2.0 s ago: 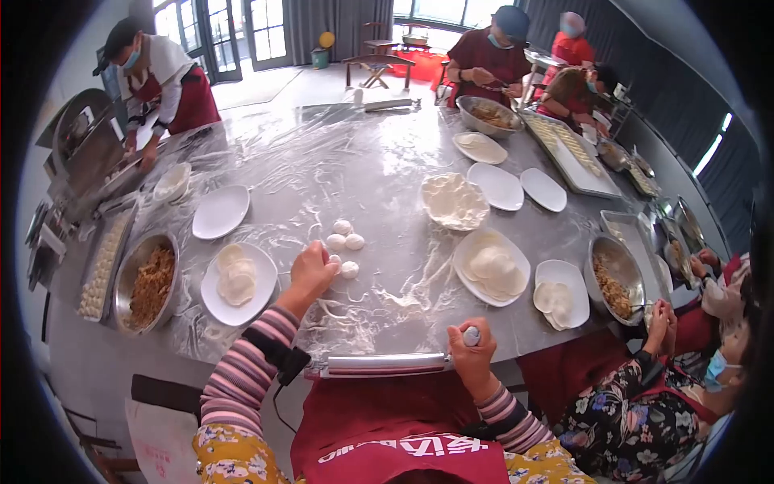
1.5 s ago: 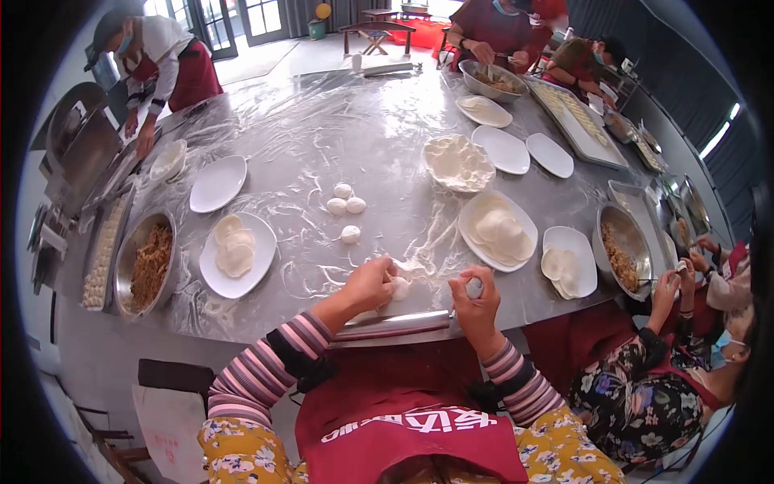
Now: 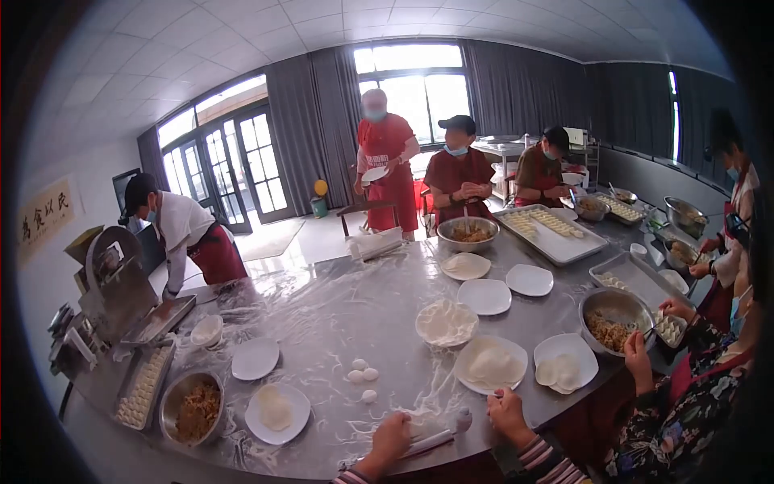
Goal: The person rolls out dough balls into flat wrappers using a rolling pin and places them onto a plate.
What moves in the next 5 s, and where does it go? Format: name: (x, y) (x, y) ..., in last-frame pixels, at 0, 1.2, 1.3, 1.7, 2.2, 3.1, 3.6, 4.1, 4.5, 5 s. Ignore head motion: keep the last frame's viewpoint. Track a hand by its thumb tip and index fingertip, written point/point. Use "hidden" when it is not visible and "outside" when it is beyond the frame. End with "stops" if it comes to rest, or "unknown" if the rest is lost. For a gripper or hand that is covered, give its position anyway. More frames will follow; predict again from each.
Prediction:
steel rolling pin with handle: (426, 444) (426, 444) (426, 444) (426, 444) (426, 444) (426, 444) (426, 444) (426, 444) (413, 446) (407, 445)
right hand: (489, 398)/(494, 393) (496, 382)/(493, 380) (498, 380)/(495, 378) (500, 374)/(498, 372) (502, 372)/(501, 371) (501, 380)/(498, 379) (504, 378)/(501, 376) (500, 382)/(492, 387) (451, 418)/(456, 420) (440, 399)/(449, 397)

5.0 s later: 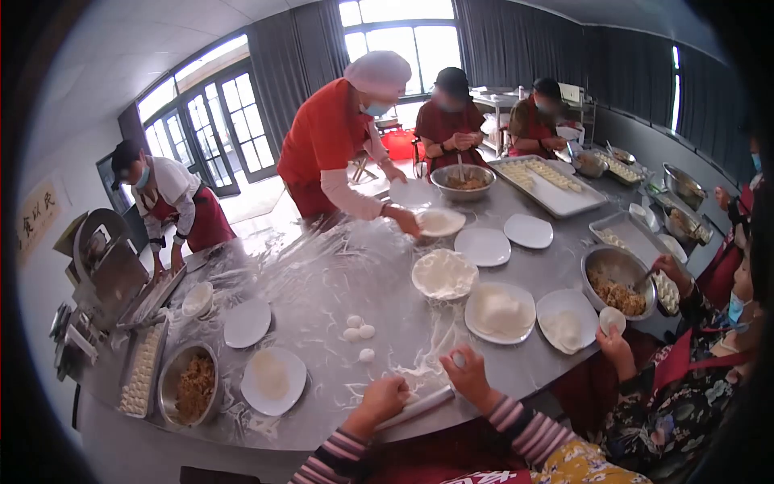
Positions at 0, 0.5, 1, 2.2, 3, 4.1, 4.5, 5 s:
dough ball: (410, 392) (417, 397) (421, 382) (420, 393) (424, 391) (499, 308) stops
dough ball: (366, 355) (366, 355) (366, 355) (366, 355) (366, 355) (366, 355) (364, 358) (412, 395)
left hand: (408, 395)/(405, 393) (411, 391)/(408, 389) (414, 393)/(413, 388) (411, 389)/(413, 387) (414, 381)/(414, 379) (424, 336)/(420, 320) (369, 368)/(372, 359) (413, 388)/(410, 386)
right hand: (441, 359)/(451, 356) (447, 369)/(458, 366) (431, 348)/(443, 343) (446, 364)/(457, 360) (443, 353)/(451, 352) (456, 385)/(467, 380) (456, 383)/(467, 379) (446, 365)/(458, 364)

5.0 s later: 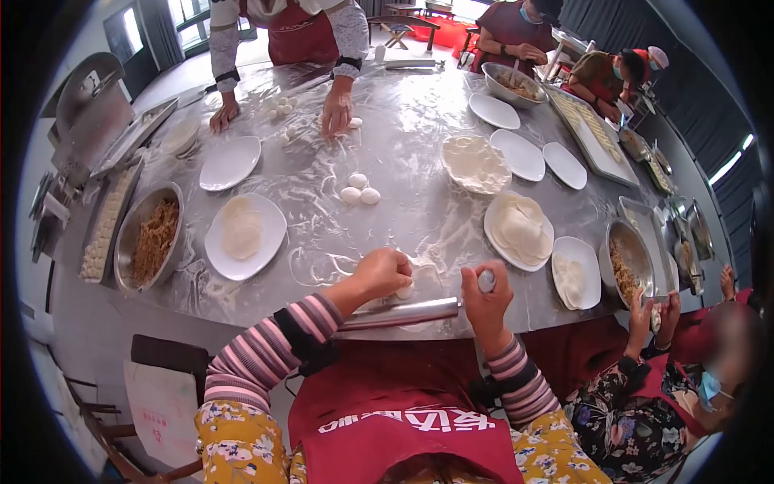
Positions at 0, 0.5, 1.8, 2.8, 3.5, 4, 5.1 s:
steel rolling pin with handle: (397, 313) (398, 301) (397, 306) (399, 321) (389, 321) (393, 320) (402, 295)
dough ball: (403, 289) (416, 275) (423, 280) (417, 294) (352, 274) (246, 233) (246, 233)
dough ball: (370, 196) (370, 196) (370, 196) (370, 196) (370, 196) (370, 196) (420, 274)
left hand: (409, 283)/(406, 278) (418, 279)/(413, 276) (413, 280)/(409, 277) (407, 282)/(407, 279) (342, 263)/(345, 259) (326, 200)/(332, 182) (416, 273)/(415, 271)
right hand: (462, 269)/(477, 274) (455, 245)/(468, 246) (456, 250)/(469, 251) (465, 282)/(478, 283) (468, 280)/(479, 286) (470, 276)/(479, 284) (453, 238)/(467, 238)

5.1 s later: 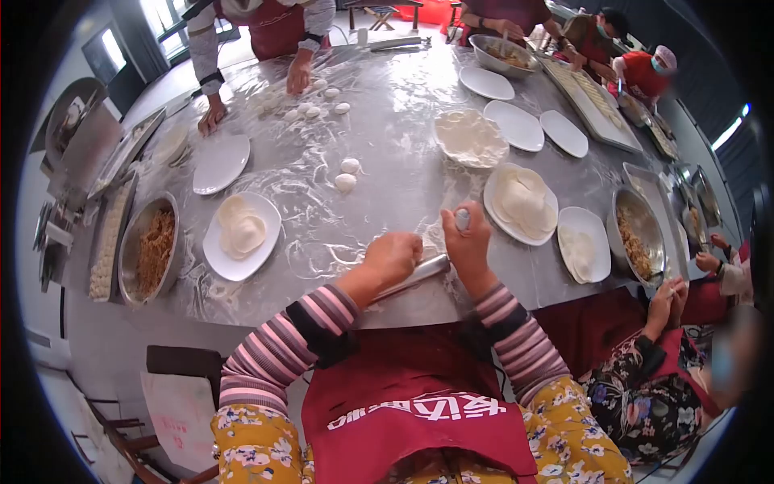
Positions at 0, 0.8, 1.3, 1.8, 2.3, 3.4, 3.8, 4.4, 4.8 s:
steel rolling pin with handle: (402, 281) (403, 289) (399, 281) (398, 280) (397, 280) (393, 287) (396, 310) stops
dough ball: (420, 257) (419, 262) (422, 249) (426, 250) (423, 250) (421, 255) (272, 225) (245, 230) (245, 230)
dough ball: (346, 181) (346, 181) (346, 181) (346, 181) (346, 181) (346, 181) (346, 181) (362, 206) (376, 227)
dough ball: (351, 166) (351, 166) (351, 166) (351, 166) (351, 166) (351, 166) (351, 166) (379, 184) (403, 234)
dough ball: hidden (335, 161) (335, 161) (335, 161) (335, 161) (335, 161) (335, 161) (360, 167) (390, 214)
left hand: (416, 256)/(415, 254) (413, 267)/(407, 263) (413, 257)/(408, 256) (419, 254)/(411, 256) (416, 252)/(409, 256) (409, 264)/(407, 263) (273, 214)/(266, 205) (380, 193)/(371, 172) (377, 226)/(366, 218)
right hand: (451, 217)/(464, 216) (452, 224)/(466, 222) (441, 209)/(455, 207) (444, 209)/(457, 207) (442, 210)/(456, 209) (454, 224)/(467, 225) (469, 266)/(481, 272) stops

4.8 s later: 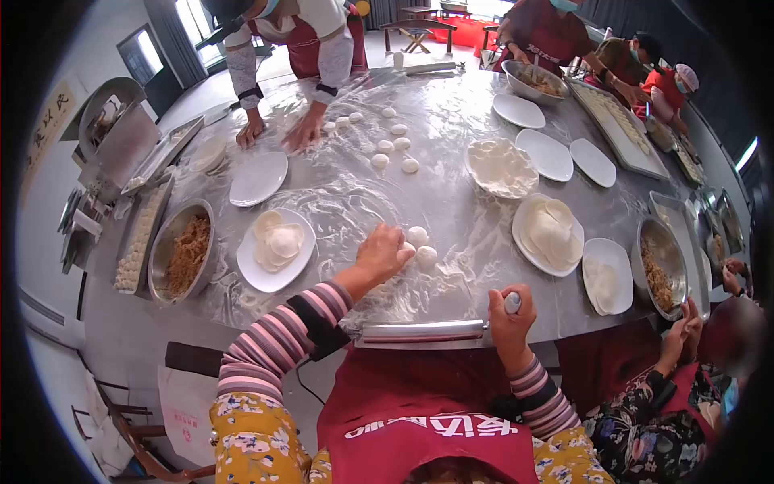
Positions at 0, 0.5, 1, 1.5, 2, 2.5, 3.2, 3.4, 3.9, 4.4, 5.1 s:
steel rolling pin with handle: (421, 332) (427, 312) (424, 323) (424, 329) (424, 329) (428, 322) (427, 315) (425, 333) (447, 319) (442, 321) (418, 328)
dough ball: (406, 252) (442, 289) (440, 300) (442, 304) (443, 307) (450, 299) (453, 287) (443, 308) (452, 299) (450, 299) (277, 244)
left hand: (407, 251)/(397, 243) (445, 290)/(444, 285) (441, 294)/(438, 291) (430, 293)/(429, 290) (437, 299)/(433, 297) (443, 299)/(437, 299) (445, 285)/(442, 285) (432, 297)/(432, 296) (445, 298)/(441, 296) (447, 300)/(444, 293) (282, 225)/(281, 222)
right hand: (491, 293)/(504, 295) (483, 257)/(494, 259) (490, 278)/(502, 279) (488, 279)/(503, 280) (490, 283)/(503, 284) (487, 271)/(499, 271) (481, 257)/(494, 258) (492, 292)/(505, 294) (498, 289)/(512, 275) (488, 293)/(497, 283) (489, 304)/(497, 299)

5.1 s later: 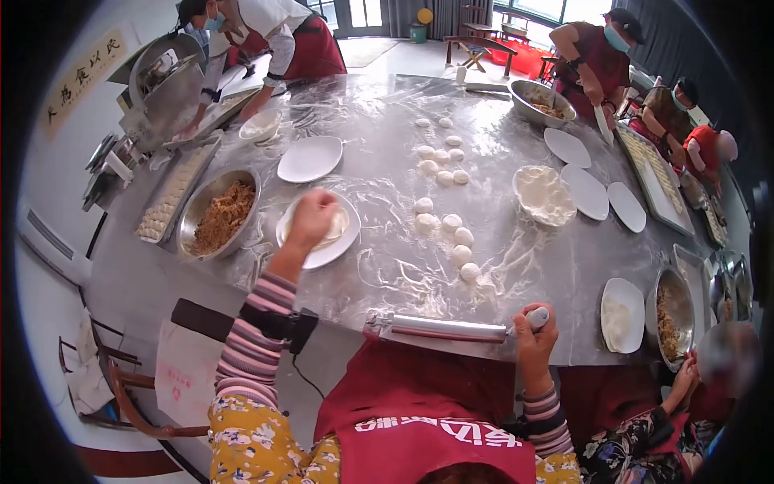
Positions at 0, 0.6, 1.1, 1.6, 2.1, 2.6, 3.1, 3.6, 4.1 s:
dough ball: (324, 223) (300, 230) stops
dough ball: (470, 272) (469, 292) (472, 310) (474, 308) (473, 309) (465, 307) (471, 313) (474, 297) (472, 306)
white plate: (603, 123) (603, 123) (603, 123) (603, 123) (603, 123) (526, 266) (567, 278) stops
left hand: (334, 205)/(333, 203) (475, 284)/(470, 274) (469, 299)/(468, 299) (475, 304)/(470, 302) (470, 300)/(468, 300) (481, 268)/(475, 261) (471, 314)/(465, 302) (472, 298)/(468, 296) (472, 300)/(467, 297)
right hand: (518, 317)/(526, 313) (522, 309)/(528, 315) (519, 288)/(528, 293) (519, 280)/(532, 283) (518, 281)/(531, 286) (522, 289)/(534, 294) (522, 298)/(535, 302) (512, 271)/(526, 272) (520, 280)/(531, 284)

